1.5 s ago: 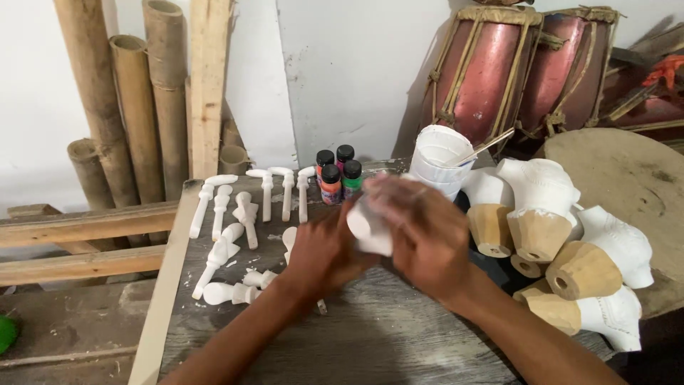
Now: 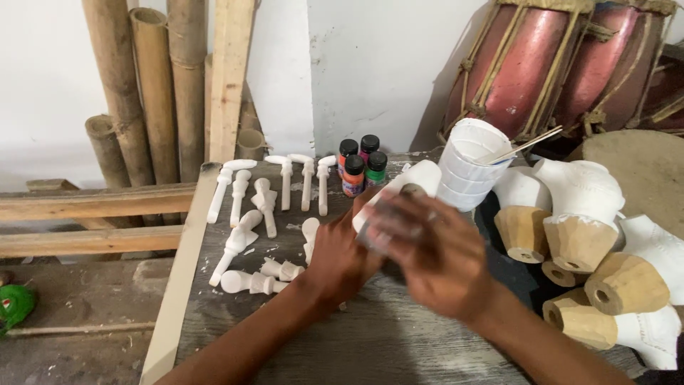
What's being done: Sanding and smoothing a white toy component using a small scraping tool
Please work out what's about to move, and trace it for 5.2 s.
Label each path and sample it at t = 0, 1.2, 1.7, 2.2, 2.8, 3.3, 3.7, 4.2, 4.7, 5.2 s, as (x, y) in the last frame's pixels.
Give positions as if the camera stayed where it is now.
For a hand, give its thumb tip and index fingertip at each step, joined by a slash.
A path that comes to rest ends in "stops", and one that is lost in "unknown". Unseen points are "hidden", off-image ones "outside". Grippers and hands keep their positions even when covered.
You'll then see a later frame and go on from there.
white wooden puppet torso: (398, 203) (359, 192) (359, 193) (361, 195) (359, 194) (360, 194) (361, 191) stops
small gray piece of sandpaper: (376, 233) (375, 218) (385, 201) (405, 191) (391, 196) (410, 189) (411, 207) (396, 196) (399, 170) (399, 184)
left hand: (389, 232)/(384, 193) (375, 231)/(366, 218) (387, 229)/(368, 198) (389, 234)/(361, 210) (384, 232)/(366, 204) (389, 233)/(353, 184) (409, 216)/(348, 168) (395, 217)/(341, 168) (390, 225)/(341, 189) (386, 223)/(342, 200)
right hand: (403, 243)/(370, 232) (388, 230)/(371, 223) (400, 206)/(381, 202) (415, 201)/(394, 192) (400, 207)/(387, 202) (418, 199)/(403, 190) (420, 204)/(400, 202) (380, 215)/(389, 175) (410, 199)/(388, 179) (399, 211)/(373, 196)

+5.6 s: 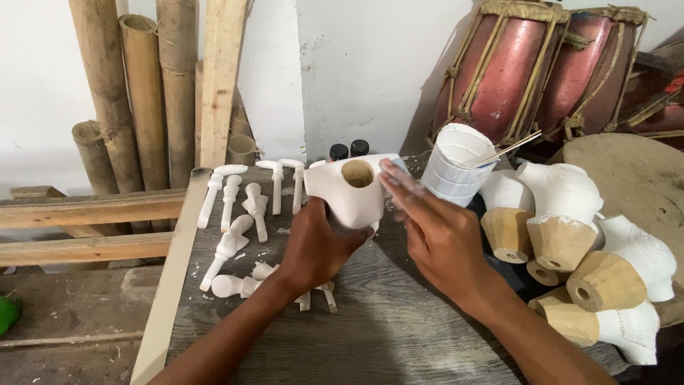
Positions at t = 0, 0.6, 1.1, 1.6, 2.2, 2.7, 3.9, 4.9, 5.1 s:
small gray piece of sandpaper: (394, 171) (388, 182) (381, 170) (381, 181) (370, 187) (385, 173) (378, 179) stops
right hand: (402, 204)/(379, 178) (398, 208)/(375, 184) (396, 202)/(379, 180) (399, 208)/(377, 187) (383, 219)/(363, 202) (402, 205)/(382, 184) (394, 209)/(374, 192) (391, 207)/(368, 183) (392, 207)/(368, 181)

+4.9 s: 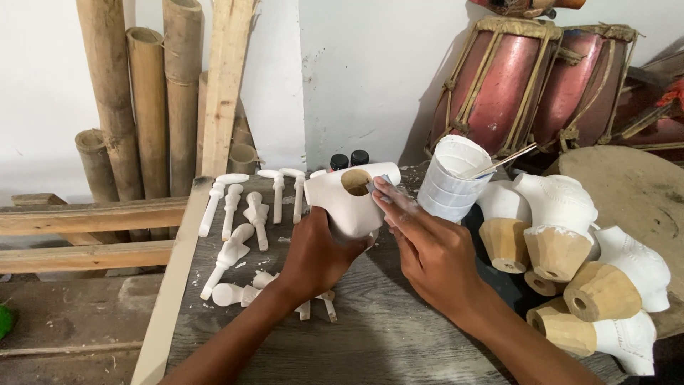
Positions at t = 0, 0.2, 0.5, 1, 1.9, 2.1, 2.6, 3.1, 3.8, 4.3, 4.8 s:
small gray piece of sandpaper: (379, 186) (379, 185) (376, 191) (375, 192) (364, 197) (370, 195) (371, 194) (377, 188) (378, 187) (361, 204) (375, 190)
right hand: (391, 217)/(370, 193) (392, 217)/(369, 192) (400, 223)/(380, 198) (397, 221)/(378, 200) (387, 229)/(364, 205) (394, 226)/(373, 202) (392, 224)/(376, 201) (396, 220)/(380, 195) (399, 221)/(381, 195) (384, 234)/(360, 211) (392, 221)/(376, 197)

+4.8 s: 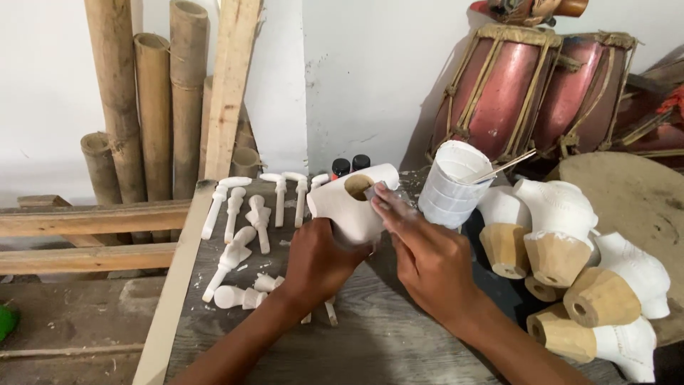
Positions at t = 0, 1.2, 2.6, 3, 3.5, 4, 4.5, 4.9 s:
small gray piece of sandpaper: (376, 192) (362, 212) (363, 210) (363, 211) (384, 192) (372, 199) (366, 205) (365, 205)
left hand: (374, 247)/(349, 234) (375, 242)/(346, 247) (377, 244)/(347, 248) (374, 246)/(340, 253) (378, 249)/(352, 235) (379, 247)/(353, 245) (381, 244)/(348, 249) (381, 244)/(354, 241)
right hand: (393, 224)/(377, 199) (387, 240)/(364, 217) (394, 240)/(368, 215) (389, 239)/(367, 215) (404, 220)/(386, 194) (394, 232)/(379, 205) (395, 232)/(377, 211) (391, 233)/(371, 214)

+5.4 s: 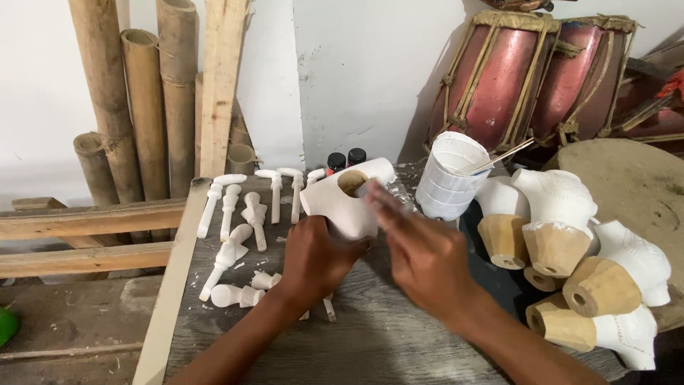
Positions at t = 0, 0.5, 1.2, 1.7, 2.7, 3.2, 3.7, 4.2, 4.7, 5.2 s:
small gray piece of sandpaper: (368, 191) (354, 206) (352, 209) (372, 188) (364, 196) (371, 189) (351, 210) (371, 191) (353, 212) (364, 201)
left hand: (371, 241)/(343, 236) (369, 234)/(345, 237) (371, 233)/(345, 232) (374, 243)/(345, 235) (372, 242)/(344, 238) (371, 243)/(339, 237) (366, 237)/(347, 240) (372, 244)/(344, 241) (373, 239)/(347, 250) (374, 239)/(348, 239)
right hand: (396, 222)/(375, 198) (390, 231)/(361, 211) (385, 236)/(356, 216) (396, 219)/(378, 193) (396, 229)/(370, 202) (400, 223)/(377, 195) (389, 238)/(359, 214) (403, 221)/(381, 196) (397, 241)/(362, 217) (394, 232)/(369, 208)

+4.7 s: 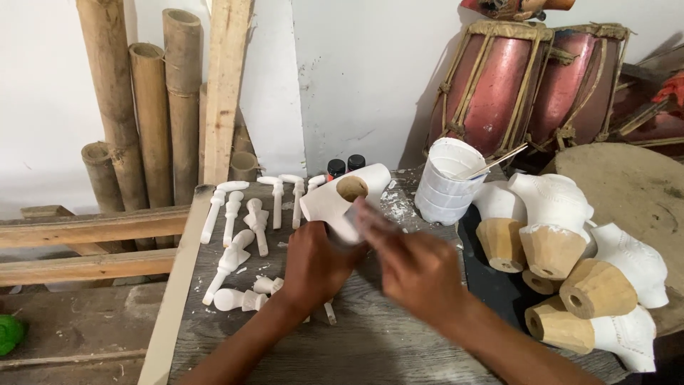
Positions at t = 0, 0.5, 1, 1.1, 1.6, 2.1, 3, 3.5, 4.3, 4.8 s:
small gray piece of sandpaper: (353, 214) (363, 204) (356, 206) (372, 195) (355, 209) (355, 212) (358, 215) (355, 216) (350, 205) (350, 204)
left hand: (373, 241)/(348, 252) (374, 241)/(348, 241) (367, 237)/(351, 231) (374, 243)/(332, 246) (367, 246)/(345, 264) (370, 241)/(353, 245) (372, 239)/(339, 249) (367, 247)/(334, 256) (365, 242)/(336, 258) (371, 239)/(339, 251)
right hand: (396, 243)/(360, 219) (392, 234)/(368, 209) (389, 229)/(365, 206) (397, 218)/(375, 201) (387, 238)/(359, 214) (390, 236)/(359, 214) (392, 245)/(360, 215) (395, 249)/(358, 218) (387, 233)/(351, 211) (392, 234)/(355, 207)

